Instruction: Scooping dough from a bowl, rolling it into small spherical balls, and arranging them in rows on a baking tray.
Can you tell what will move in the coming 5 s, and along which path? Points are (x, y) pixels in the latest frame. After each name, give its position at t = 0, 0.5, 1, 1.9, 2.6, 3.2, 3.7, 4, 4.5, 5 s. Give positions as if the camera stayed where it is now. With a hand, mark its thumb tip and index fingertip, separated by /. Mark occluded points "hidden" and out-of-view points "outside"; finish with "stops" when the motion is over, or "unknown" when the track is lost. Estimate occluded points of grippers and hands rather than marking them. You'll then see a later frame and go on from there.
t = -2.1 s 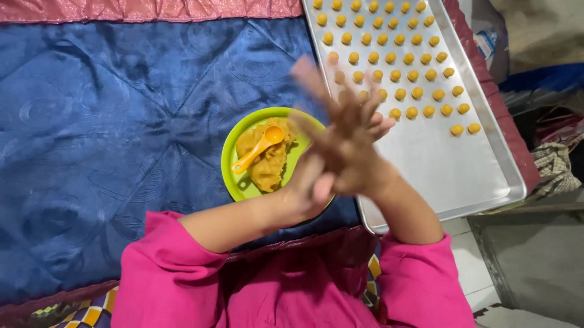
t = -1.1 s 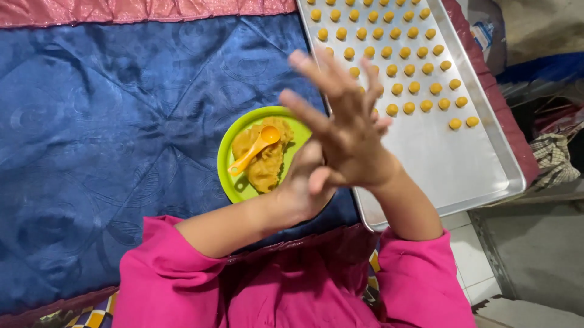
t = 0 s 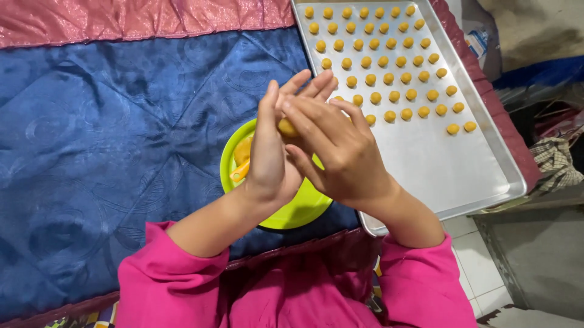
small yellow dough ball: (288, 128) (349, 124) (345, 131) (345, 141) (338, 147) (342, 143) (341, 148) (346, 143) (348, 143) (352, 146)
left hand: (269, 87)/(309, 73) (338, 125)/(364, 112) (342, 144)/(362, 118) (335, 143)/(358, 114) (335, 163)/(360, 130) (333, 161)/(355, 125) (323, 162)/(370, 124) (338, 143)/(354, 132) (340, 148)/(368, 126) (347, 152)/(369, 124)
right hand: (288, 146)/(285, 105) (322, 126)/(336, 104) (332, 120)/(373, 137) (328, 126)/(361, 135) (325, 139)/(347, 150) (327, 133)/(352, 136) (330, 130)/(346, 145) (320, 131)/(345, 138) (314, 148)/(345, 125) (340, 156)/(339, 128)

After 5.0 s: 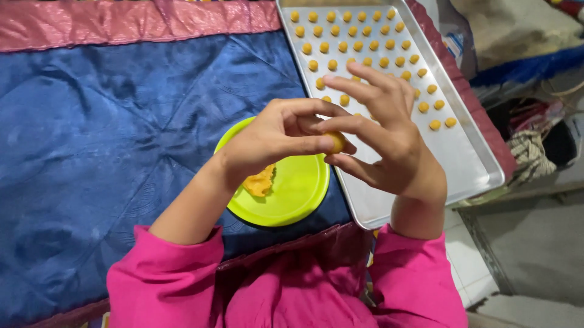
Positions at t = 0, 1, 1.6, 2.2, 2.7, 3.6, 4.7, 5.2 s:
orange measuring spoon: hidden (262, 145) (262, 145) (262, 145) (243, 149) (242, 153) (235, 134) (238, 138)
small yellow dough ball: (334, 142) (420, 123) (413, 123) stops
left hand: (329, 148)/(348, 120) (359, 174)/(376, 150) (360, 178)/(376, 158) (354, 167)/(371, 145) (240, 163)/(237, 147) (236, 169)/(231, 154) (224, 154)/(226, 144) (227, 157)/(235, 149)
right hand: (323, 153)/(319, 125) (418, 126)/(422, 120) (445, 127)/(444, 116) (439, 128)/(438, 113) (346, 128)/(341, 115) (264, 162)/(257, 129) (268, 131)/(259, 125) (286, 109)/(276, 103)

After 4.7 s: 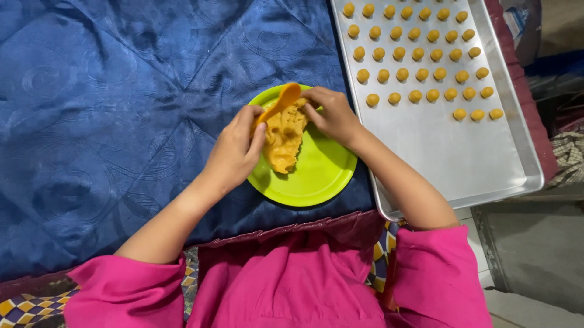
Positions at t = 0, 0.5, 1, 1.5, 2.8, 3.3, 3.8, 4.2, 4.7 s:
orange measuring spoon: (276, 106) (277, 110) (266, 104) (271, 108) (274, 112) (281, 123) (286, 131) (292, 138) (296, 144)
small yellow dough ball: hidden (331, 88) (339, 88) (338, 84) (327, 95) (311, 118) (308, 121) (312, 124) (313, 136)
left hand: (262, 127)/(265, 115) (263, 129)/(272, 122) (256, 123)/(264, 115) (260, 126)/(268, 118) (264, 129)/(272, 122) (270, 132)/(279, 127) (279, 139)/(287, 132) (285, 145)/(290, 137) (287, 149)/(293, 141)
right hand: (307, 105)/(298, 97) (332, 83)/(322, 75) (326, 102)/(324, 74) (336, 101)/(324, 71) (326, 104)/(316, 72) (313, 118)/(305, 105) (308, 123)/(304, 109) (309, 130)/(301, 110) (333, 142)/(302, 122)

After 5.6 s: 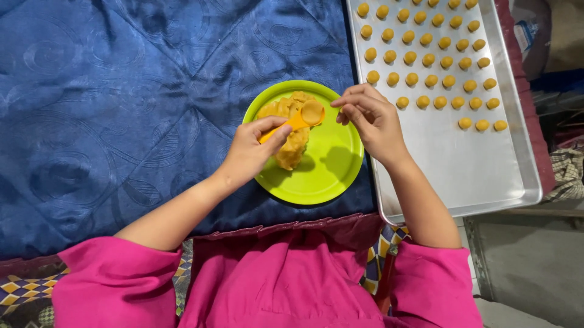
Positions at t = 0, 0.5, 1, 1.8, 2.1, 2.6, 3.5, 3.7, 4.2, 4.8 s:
orange measuring spoon: (294, 123) (298, 129) (292, 123) (300, 137) (300, 135) (301, 132) (302, 132) (304, 131) (299, 133) (291, 137)
small yellow dough ball: (312, 112) (315, 118) (310, 112) (320, 127) (326, 120) (336, 110) (354, 98) (349, 101) (336, 107) hidden
left hand: (287, 131)/(296, 127) (289, 136)/(296, 131) (286, 129)/(295, 129) (293, 142)/(299, 138) (293, 140)/(298, 138) (305, 134)/(288, 103) (297, 132)/(295, 110) (296, 135)/(294, 108) (360, 48)/(390, 18) (325, 50)/(391, 48)
right hand: (348, 103)/(335, 102) (324, 122)/(325, 105) (321, 129)/(316, 101) (313, 129)/(309, 117) (318, 117)/(309, 110) (336, 110)/(326, 103) (341, 98)/(345, 80) (344, 102)/(331, 97) (325, 105)/(325, 73) (307, 181)/(322, 94)

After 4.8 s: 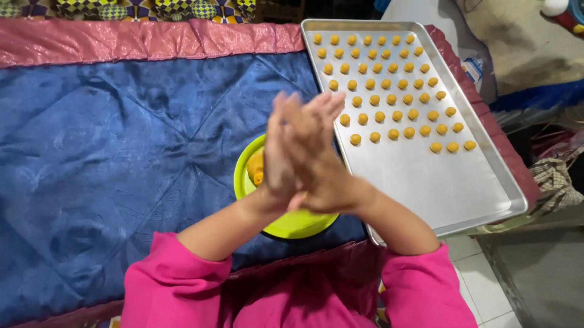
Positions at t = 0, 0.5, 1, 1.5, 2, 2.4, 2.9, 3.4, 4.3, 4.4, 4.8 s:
left hand: (281, 104)/(334, 95) (306, 147)/(346, 119) (320, 178)/(348, 137) (336, 155)/(358, 130) (305, 134)/(327, 112) (304, 128)/(330, 115) (280, 118)/(331, 96) (295, 115)/(338, 97) (303, 146)/(332, 113) (330, 169)/(351, 137) (329, 191)/(357, 140)
right hand: (282, 205)/(279, 135) (288, 239)/(241, 178) (302, 197)/(269, 143) (305, 181)/(283, 116) (283, 180)/(266, 128) (290, 172)/(270, 123) (293, 228)/(248, 165) (284, 235)/(233, 179) (290, 252)/(238, 203) (296, 199)/(257, 157) (306, 219)/(254, 158)

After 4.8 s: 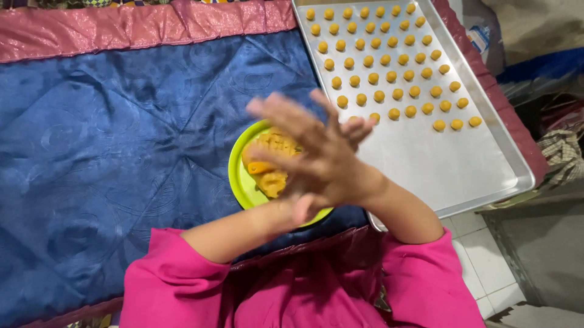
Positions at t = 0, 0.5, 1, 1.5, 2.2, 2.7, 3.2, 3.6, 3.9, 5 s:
left hand: (323, 187)/(353, 128) (331, 167)/(357, 125) (311, 171)/(346, 115) (322, 145)/(335, 130) (288, 132)/(328, 102) (312, 124)/(347, 108) (322, 183)/(345, 131) (331, 169)/(354, 130) (291, 127)/(334, 102) (316, 124)/(343, 127)
right hand: (298, 219)/(240, 153) (298, 186)/(260, 123) (294, 185)/(259, 119) (289, 182)/(261, 116) (287, 236)/(233, 174) (296, 242)/(240, 177) (303, 201)/(267, 120) (293, 205)/(259, 134) (286, 257)/(229, 202) (296, 185)/(279, 116)

